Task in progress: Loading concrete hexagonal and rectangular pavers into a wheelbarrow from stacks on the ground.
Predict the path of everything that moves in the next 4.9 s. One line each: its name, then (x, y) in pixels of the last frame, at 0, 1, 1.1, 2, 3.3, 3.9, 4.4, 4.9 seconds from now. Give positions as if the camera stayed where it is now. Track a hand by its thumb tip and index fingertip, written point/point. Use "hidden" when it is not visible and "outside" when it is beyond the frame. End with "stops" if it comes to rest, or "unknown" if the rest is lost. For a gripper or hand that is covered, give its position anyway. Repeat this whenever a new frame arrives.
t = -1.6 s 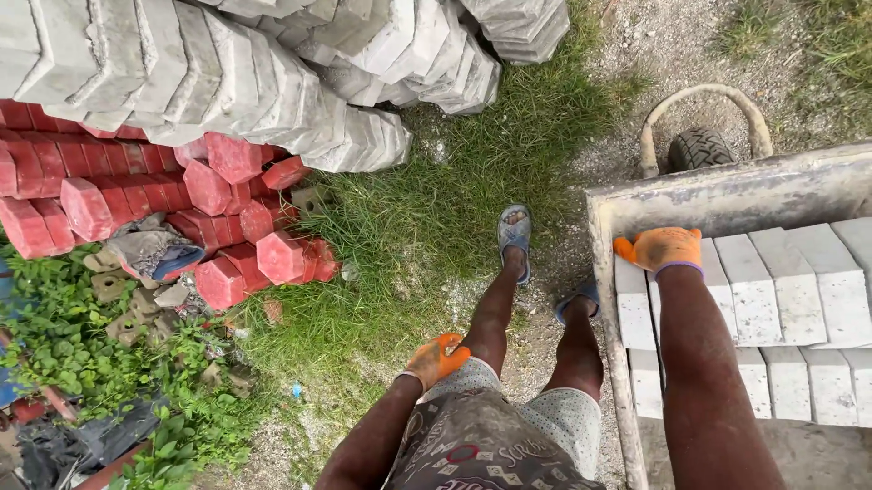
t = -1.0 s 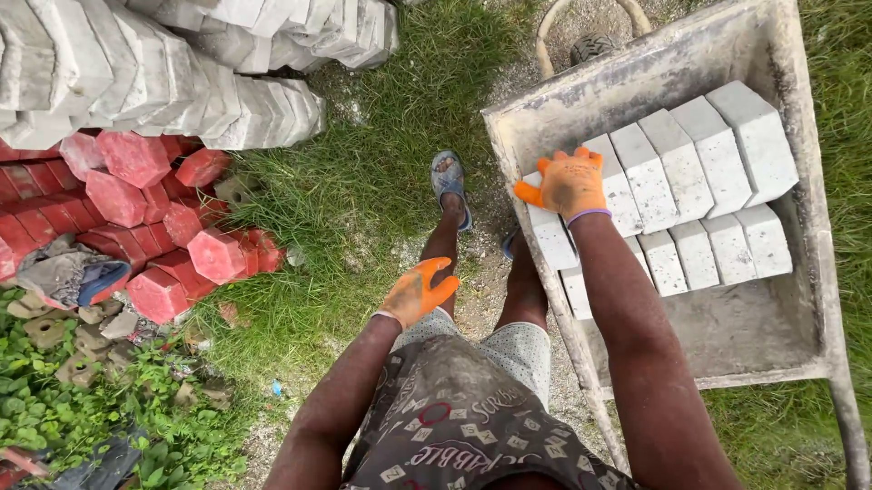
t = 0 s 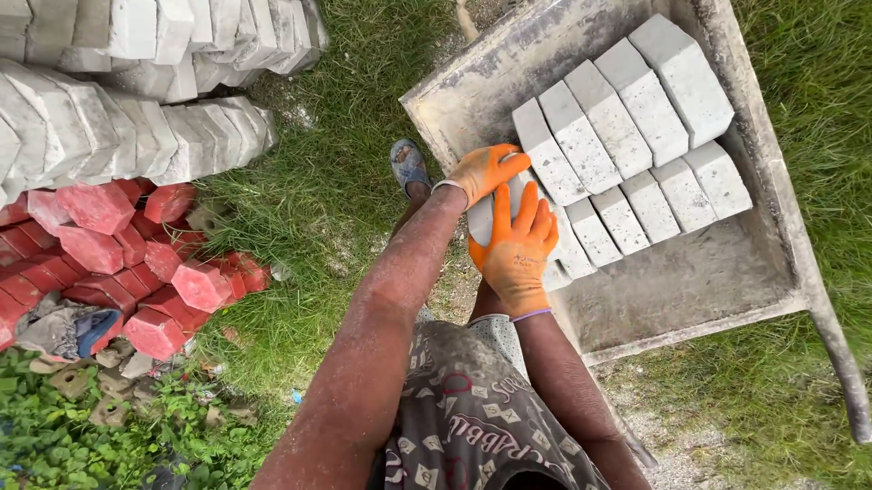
pair of light grey hexagonal pavers: (507, 225) (563, 278) (566, 279) (291, 264) (254, 123) (254, 123) (265, 114) (283, 101)
left hand: (508, 174)/(524, 163) (523, 226)/(548, 218) (540, 226)/(556, 220) (359, 244)/(383, 240) (286, 179)/(307, 177) (344, 186)/(342, 193) (305, 127)/(289, 145) (314, 152)/(303, 153)
right hand: (470, 241)/(502, 190) (546, 332)/(597, 306) (547, 332)/(600, 303) (360, 235)/(377, 204) (306, 119)/(316, 114) (410, 223)/(412, 216) (417, 254)/(420, 247) (397, 258)/(403, 248)

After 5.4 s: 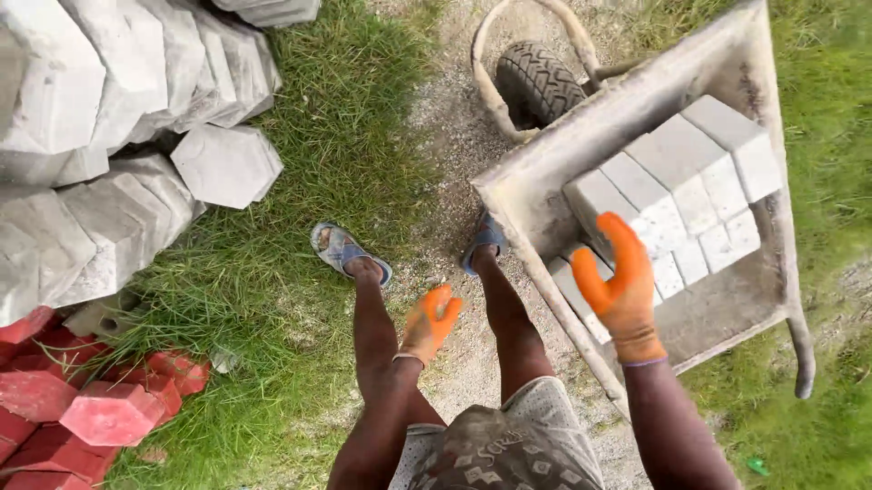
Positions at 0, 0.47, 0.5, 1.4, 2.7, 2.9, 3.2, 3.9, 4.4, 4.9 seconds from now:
light grey hexagonal paver: (599, 211) (599, 211) (599, 211) (567, 200) (552, 152) (559, 152) (582, 149) (590, 140) (292, 307) (242, 307)
dark-faced grey hexagonal paver: (646, 201) (646, 201) (646, 201) (646, 201) (654, 138) (663, 133) (672, 149) (704, 289) (430, 221) (178, 126)
left hand: (459, 302)/(448, 287) (630, 179)/(607, 139) (629, 171)/(605, 135) (602, 123)/(587, 122) (533, 144)/(528, 134) (538, 126)/(537, 120) (582, 148)/(568, 131) (586, 177)/(546, 152) (284, 325)/(274, 322) (230, 325)/(227, 326)
right hand: (575, 254)/(595, 221) (609, 226)/(685, 204) (604, 227)/(680, 202) (610, 232)/(657, 182) (614, 191)/(624, 161) (646, 186)/(642, 166) (646, 180)/(688, 132) (726, 303)/(751, 291) (450, 212)/(472, 196) (234, 135)/(246, 122)

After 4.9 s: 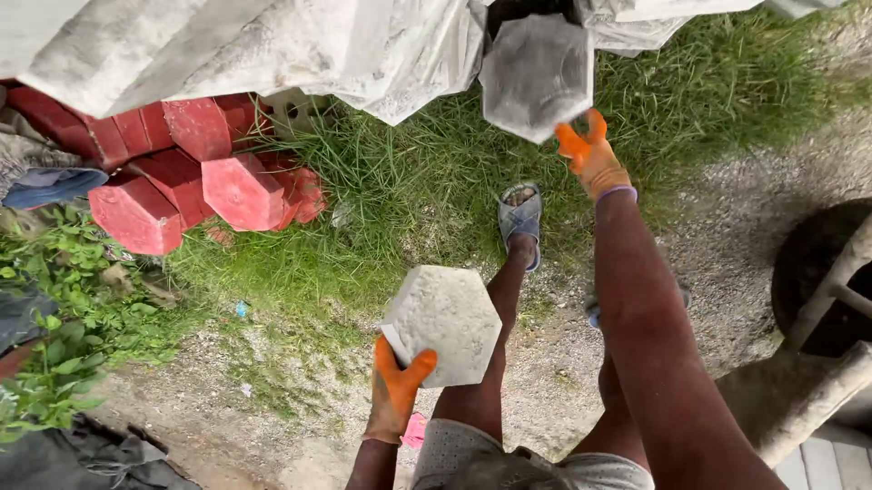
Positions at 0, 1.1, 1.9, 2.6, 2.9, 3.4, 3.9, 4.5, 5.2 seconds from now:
light grey hexagonal paver: (441, 325) (557, 194) (517, 74) stops
pair of grey hexagonal pavers: outside outside outside (850, 461) (847, 450) (812, 411) (814, 394) (769, 475) (541, 247)
left hand: (430, 346)/(410, 320) (501, 369)/(487, 338) (509, 367)/(497, 338) (559, 390)/(545, 354) (627, 451)/(620, 409) (785, 392)/(765, 388) (838, 401)/(827, 407) (812, 421)/(808, 412) (482, 198)/(503, 204)
right hand: (562, 133)/(572, 120) (581, 220)/(582, 203) (578, 368)/(585, 352) (817, 486)/outside (824, 484)/outside outside outside outside (601, 225)/(582, 211)

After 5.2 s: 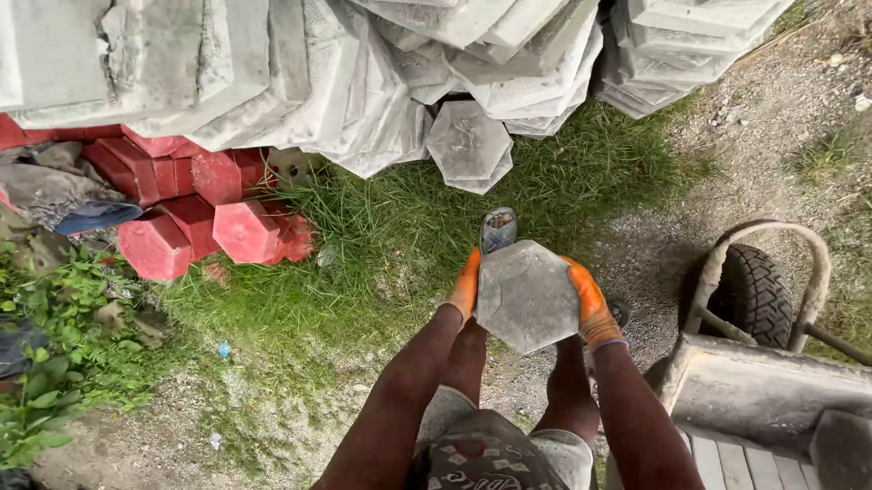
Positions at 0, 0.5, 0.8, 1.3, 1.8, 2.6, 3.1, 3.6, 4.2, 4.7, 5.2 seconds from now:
pair of grey hexagonal pavers: (527, 295) (470, 120) (470, 120) (470, 120) (470, 120) (470, 120) hidden hidden hidden hidden hidden
grey hexagonal paver with dark centre: (842, 446) (842, 446) (842, 446) (862, 402) (838, 466) (567, 243) (507, 133) stops
pair of light grey hexagonal pavers: (662, 488) (662, 488) (662, 488) (662, 488) (662, 488) (662, 488) (662, 488) (662, 488) (662, 488) (675, 447) outside
left hand: (475, 250)/(492, 256) (402, 201)/(404, 190) (462, 282)/(456, 275) (515, 312)/(508, 302) (495, 351)/(489, 347) (426, 331)/(426, 328) (408, 335)/(408, 331) (474, 293)/(474, 287) (748, 484)/(753, 457) (756, 460)/(739, 416) outside/(772, 477)
right hand: (576, 269)/(560, 259) (466, 166)/(466, 138) (535, 281)/(546, 266) outside outside (581, 254)/(591, 250) (497, 191)/(500, 176) (609, 372)/(609, 361) outside/(675, 489) (688, 469)/(672, 440) outside

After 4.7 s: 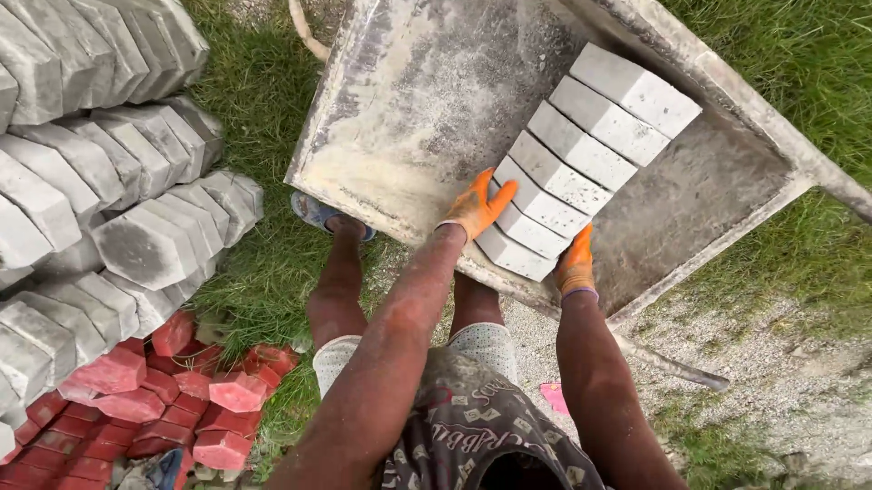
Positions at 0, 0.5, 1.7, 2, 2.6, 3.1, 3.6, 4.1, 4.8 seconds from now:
pair of light grey hexagonal pavers: (523, 241) (523, 287) (190, 300) stops
pair of speckled grey hexagonal pavers: (552, 186) (552, 186) (552, 186) (552, 186) (552, 186) (552, 186) (571, 195) (539, 256) (306, 325)
left hand: (512, 193)/(486, 171) (484, 249)/(475, 220) (192, 337)/(224, 320) (212, 326)/(235, 323) (266, 312)/(273, 303) (464, 215)/(447, 181) (555, 153)/(530, 129) (488, 256)/(469, 204) (269, 355)/(300, 343)
right hand: (589, 224)/(564, 216) (591, 287)/(581, 265) (174, 291)/(208, 280) (236, 286)/(244, 279) (378, 297)/(381, 283) (629, 221)/(623, 217) (643, 180)/(607, 169) (628, 237)/(599, 217) (275, 290)/(309, 284)

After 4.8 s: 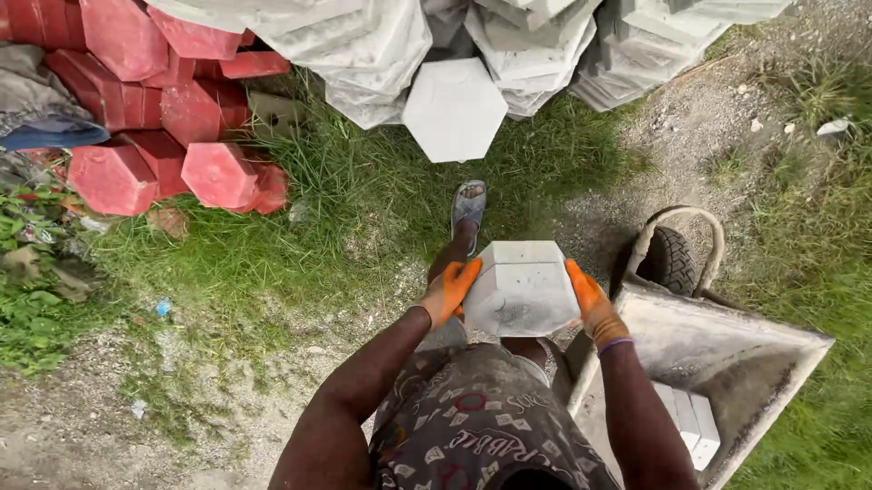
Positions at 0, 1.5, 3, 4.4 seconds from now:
pair of speckled grey hexagonal pavers: (522, 289) (465, 98) (466, 107) (466, 107)
pair of pale grey hexagonal pavers: (677, 419) (677, 419) (677, 419) (665, 432)
left hand: (480, 264)/(472, 270) (433, 115)/(419, 123) (463, 222)/(446, 213) (726, 439)/(714, 404)
right hand: (574, 262)/(558, 272) (491, 88)/(512, 61) (559, 372)/(563, 366) (670, 465)/(656, 436)

